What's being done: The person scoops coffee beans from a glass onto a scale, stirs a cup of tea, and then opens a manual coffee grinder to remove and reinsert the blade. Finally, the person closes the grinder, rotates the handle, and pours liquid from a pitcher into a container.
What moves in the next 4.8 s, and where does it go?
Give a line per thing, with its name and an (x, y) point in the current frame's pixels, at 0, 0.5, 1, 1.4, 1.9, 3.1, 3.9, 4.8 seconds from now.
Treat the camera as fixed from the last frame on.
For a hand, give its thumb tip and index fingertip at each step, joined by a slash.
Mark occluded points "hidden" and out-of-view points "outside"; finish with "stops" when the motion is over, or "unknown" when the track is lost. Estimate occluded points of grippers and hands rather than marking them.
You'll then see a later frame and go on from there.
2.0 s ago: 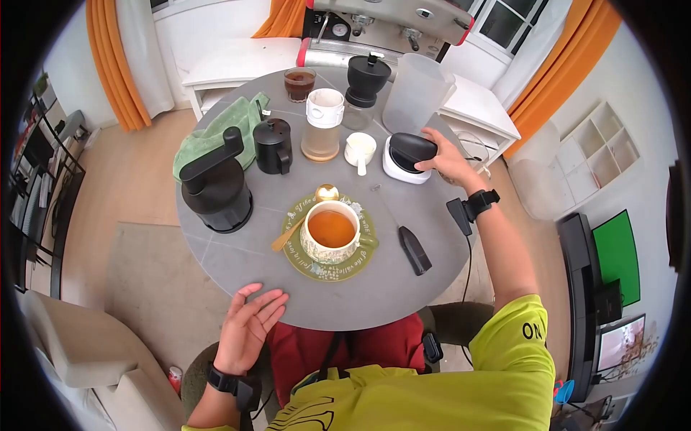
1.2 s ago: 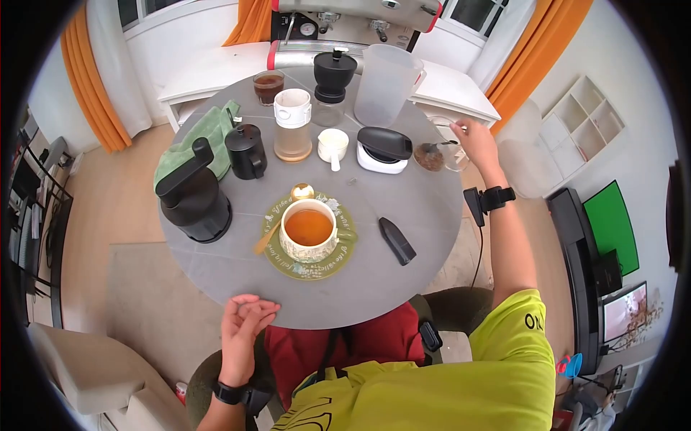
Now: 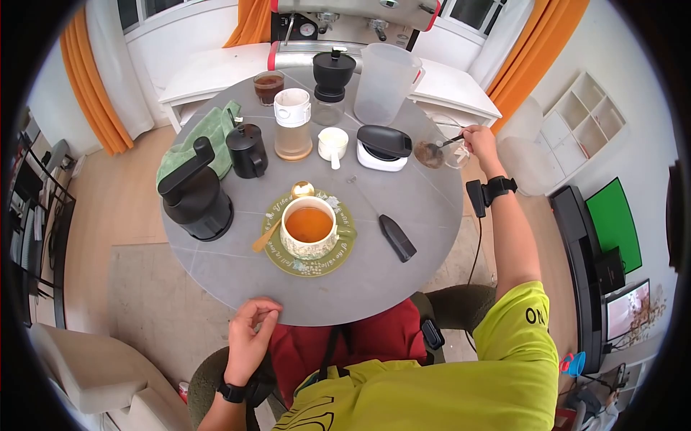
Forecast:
black long-handled measuring spoon: (447, 142) (458, 135) (447, 127) (410, 132) (416, 118) (438, 142) stops
right hand: (466, 134)/(460, 136) (482, 140)/(477, 139) (476, 133)/(470, 131) (439, 129)/(432, 130) (434, 124)/(432, 117) (471, 159)/(457, 166) (456, 192)/(444, 204) (453, 192)/(441, 203)

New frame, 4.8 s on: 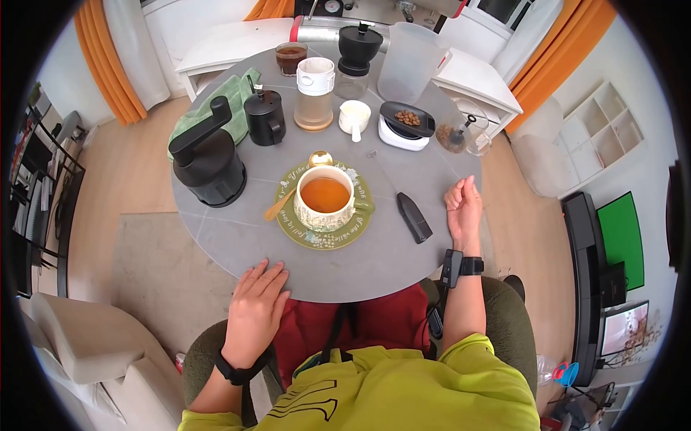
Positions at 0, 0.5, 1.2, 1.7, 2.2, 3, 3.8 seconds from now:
black oval dosing tray: (407, 119) (407, 119) (406, 118) (423, 57) (446, 36) (423, 72) (406, 115)
right hand: (474, 177)/(461, 187) (447, 123)/(446, 127) (407, 136)/(414, 99) (423, 70)/(438, 47) (451, 48)/(455, 15) (424, 82)/(441, 56) (411, 127)/(422, 91)

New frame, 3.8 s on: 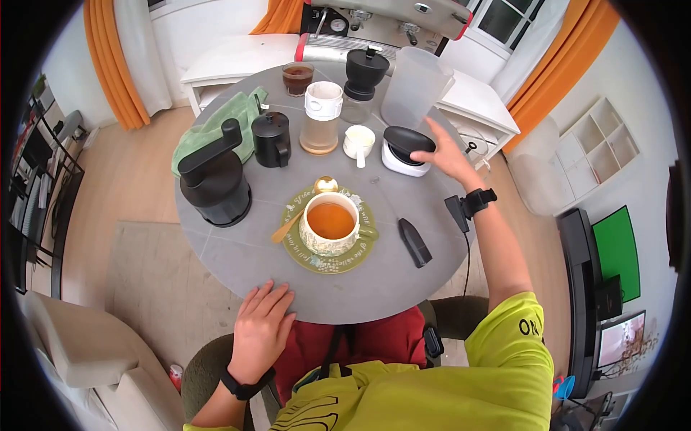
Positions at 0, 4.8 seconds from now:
right hand: (414, 154)/(426, 118) (486, 147)/(483, 145)

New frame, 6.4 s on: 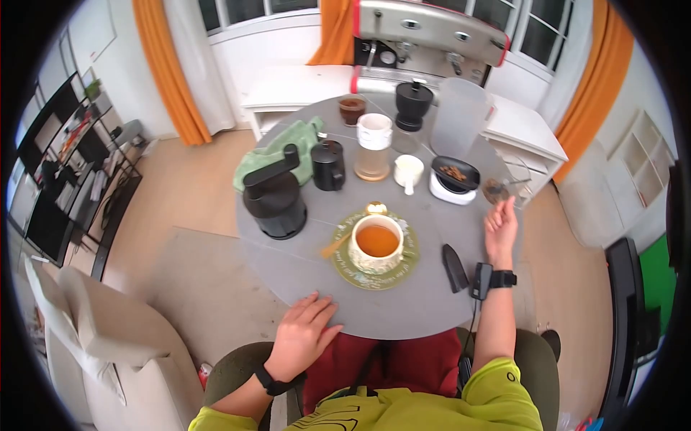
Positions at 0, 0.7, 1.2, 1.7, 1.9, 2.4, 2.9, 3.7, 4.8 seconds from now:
black oval dosing tray: (456, 173) (456, 173) (456, 173) (453, 172) (454, 172) (492, 92) (488, 88) (454, 167) (454, 172)
right hand: (515, 197)/(500, 209) (513, 197)/(499, 208) (470, 177)/(476, 168) (458, 190)/(461, 154) (457, 190)/(460, 153) (489, 101)/(505, 79) (500, 91)/(493, 70) (458, 185)/(465, 149) (521, 172)/(528, 175)

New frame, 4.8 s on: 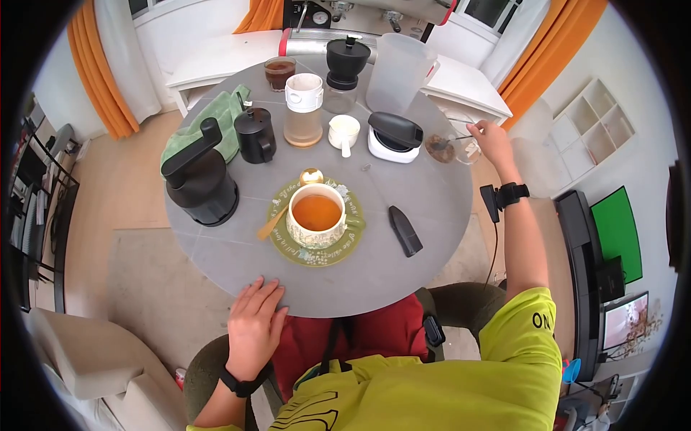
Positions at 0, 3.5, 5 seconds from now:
black long-handled measuring spoon: (457, 139) (466, 101) (459, 140)
right hand: (469, 127)/(476, 131) (492, 105)/(492, 105) unknown

